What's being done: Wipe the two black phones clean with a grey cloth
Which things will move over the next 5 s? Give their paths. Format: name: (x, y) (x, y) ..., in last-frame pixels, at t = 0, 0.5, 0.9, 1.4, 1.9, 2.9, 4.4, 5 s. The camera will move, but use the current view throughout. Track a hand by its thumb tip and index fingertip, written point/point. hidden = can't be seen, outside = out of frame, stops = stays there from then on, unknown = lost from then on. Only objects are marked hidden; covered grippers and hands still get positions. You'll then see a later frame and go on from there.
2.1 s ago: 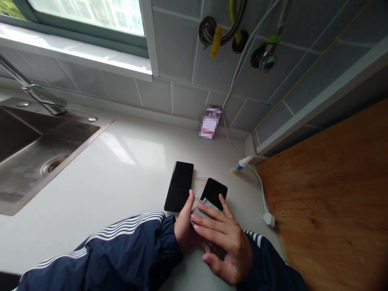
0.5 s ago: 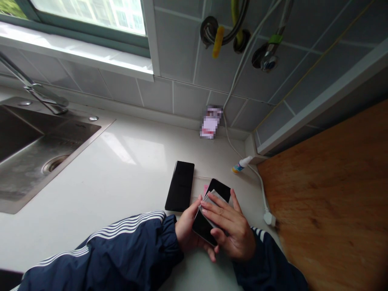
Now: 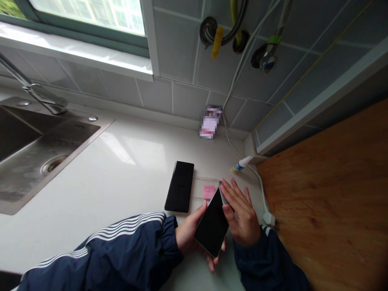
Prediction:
smaller black phone with light edges: (215, 221) (210, 210) (207, 204) (211, 213) (212, 215) (209, 207) (209, 206) (213, 220)
folded grey cloth: (229, 194) (215, 203) (209, 216) (227, 200) (231, 195) (209, 215) (203, 220) (224, 200)
left hand: (201, 200)/(227, 244) (199, 194)/(225, 226) (197, 192)/(222, 206) (200, 194)/(223, 238) (199, 195)/(224, 242) (198, 192)/(225, 210) (200, 192)/(224, 205) (202, 197)/(226, 233)
right hand: (224, 206)/(220, 187) (211, 233)/(205, 203) (220, 276)/(201, 232) (235, 220)/(218, 205) (236, 208)/(225, 195) (218, 266)/(200, 226) (210, 289)/(192, 234) (224, 223)/(213, 199)

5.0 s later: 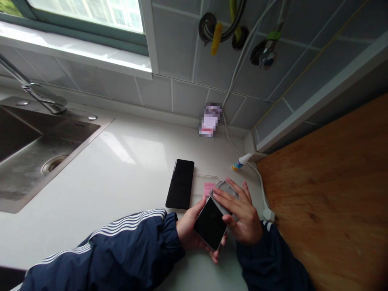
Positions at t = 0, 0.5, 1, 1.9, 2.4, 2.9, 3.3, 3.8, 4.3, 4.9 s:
smaller black phone with light edges: (214, 217) (214, 216) (213, 211) (210, 204) (212, 212) (210, 208) (210, 207) (210, 207) (210, 207) (208, 203)
folded grey cloth: (224, 196) (222, 195) (203, 216) (209, 212) (227, 192) (224, 193) (222, 191) (222, 190) (221, 191) (212, 206)
right hand: (224, 219)/(214, 196) (217, 219)/(211, 194) (201, 264)/(194, 229) (208, 242)/(200, 215) (229, 208)/(220, 188) (225, 215)/(217, 191) (221, 214)/(217, 189) (222, 214)/(216, 189) (224, 218)/(215, 190) (224, 253)/(206, 218)

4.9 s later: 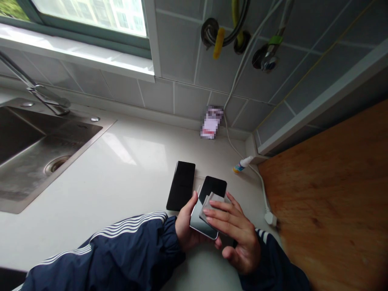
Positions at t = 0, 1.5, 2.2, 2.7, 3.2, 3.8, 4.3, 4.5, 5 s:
smaller black phone with light edges: (209, 206) (214, 214) (214, 212) (212, 206) (210, 205) (210, 204) (213, 210) (214, 215) (213, 215)
folded grey cloth: (213, 209) (226, 193) (215, 201) (206, 214) (204, 218) (204, 221) (216, 202) (223, 196) (226, 193)
left hand: (196, 191)/(223, 204) (202, 196)/(230, 229) (196, 194)/(228, 229) (194, 191)/(230, 209) (195, 191)/(227, 209) (196, 191)/(223, 211) (201, 194)/(226, 223) (202, 195)/(228, 231) (202, 196)/(229, 230)
right hand: (225, 258)/(207, 221) (226, 215)/(221, 189) (211, 240)/(205, 202) (205, 269)/(196, 227) (209, 274)/(194, 238) (207, 269)/(194, 238) (215, 230)/(207, 204) (224, 216)/(215, 194) (227, 213)/(220, 190)

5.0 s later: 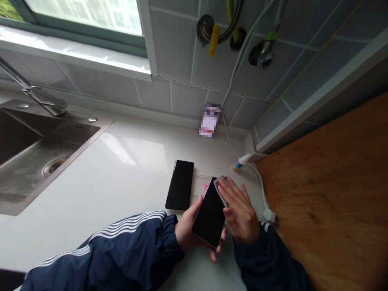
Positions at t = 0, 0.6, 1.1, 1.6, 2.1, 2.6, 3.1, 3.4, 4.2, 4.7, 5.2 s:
smaller black phone with light edges: (212, 213) (206, 202) (206, 202) (208, 204) (208, 205) (208, 204) (210, 208) (211, 202) (210, 195) (210, 193) (207, 188)
folded grey cloth: (224, 191) (209, 209) (216, 220) (221, 189) (223, 186) (223, 185) (227, 188) (237, 192) (232, 199) (227, 200) (227, 202)
left hand: (200, 194)/(228, 227) (194, 190)/(220, 205) (196, 190)/(220, 204) (196, 190)/(225, 213) (197, 191)/(223, 216) (197, 190)/(226, 211) (199, 192)/(228, 217) (198, 191)/(228, 215) (202, 191)/(223, 196) (202, 192)/(222, 199) (205, 194)/(226, 212)
right hand: (225, 210)/(218, 188) (219, 255)/(205, 224) (230, 247)/(213, 231) (231, 211)/(218, 192) (232, 205)/(221, 189) (224, 203)/(220, 186) (233, 201)/(225, 188) (241, 196)/(236, 184) (236, 194)/(228, 189) (232, 197)/(224, 192) (230, 197)/(223, 192)

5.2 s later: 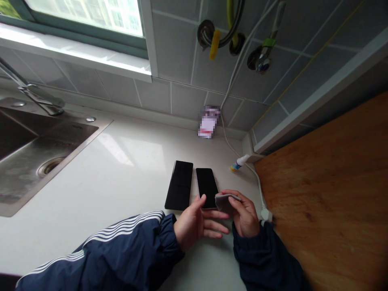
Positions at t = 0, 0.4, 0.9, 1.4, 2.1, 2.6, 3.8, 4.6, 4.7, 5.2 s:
larger black phone: (179, 186) (179, 186) (179, 186) (179, 186) (181, 184) (179, 181) (188, 176) (188, 179) (189, 181) (190, 191)
folded grey cloth: (226, 202) (222, 201) (222, 201) (225, 201) (223, 202) (222, 202) (222, 201) (227, 195) (228, 193) (217, 175)
left hand: (204, 194)/(225, 212) (207, 206)/(217, 214) (218, 214)/(224, 230) (189, 173)/(177, 158) (187, 182)/(180, 166) (185, 176)/(177, 171) (195, 175)/(194, 162) (175, 163)/(196, 164) (176, 165)/(197, 165) (180, 169)/(206, 177)
right hand: (229, 197)/(222, 192) (225, 197)/(219, 193) (226, 198)/(219, 193) (227, 196)/(221, 191) (226, 196)/(220, 192) (226, 197)/(219, 192) (226, 197)/(219, 192) (231, 191)/(225, 186) (233, 188)/(227, 182) (219, 176)/(213, 167)

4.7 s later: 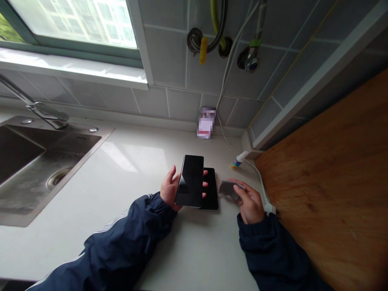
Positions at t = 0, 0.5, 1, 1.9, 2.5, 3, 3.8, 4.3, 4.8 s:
larger black phone: (190, 181) (192, 190) (195, 188) (196, 191) (193, 188) (190, 187) (188, 186) (187, 186) (187, 181)
folded grey cloth: (229, 190) (217, 173) (221, 174) (229, 170) (213, 177) (209, 180) (203, 184) (202, 183) (192, 199)
left hand: (176, 166)/(198, 165) (181, 170)/(206, 176) (196, 186)/(206, 178) (188, 171)/(211, 178) (189, 171)/(208, 174) (184, 169)/(203, 171) (186, 168)/(204, 173) (184, 167)/(203, 174) (183, 165)/(199, 169)
right hand: (234, 185)/(228, 179) (219, 174)/(213, 166) (223, 175)/(217, 169) (232, 172)/(229, 164) (215, 186)/(208, 173) (211, 191)/(204, 177) (207, 200)/(198, 186) (207, 200)/(198, 186) (198, 220)/(186, 207)

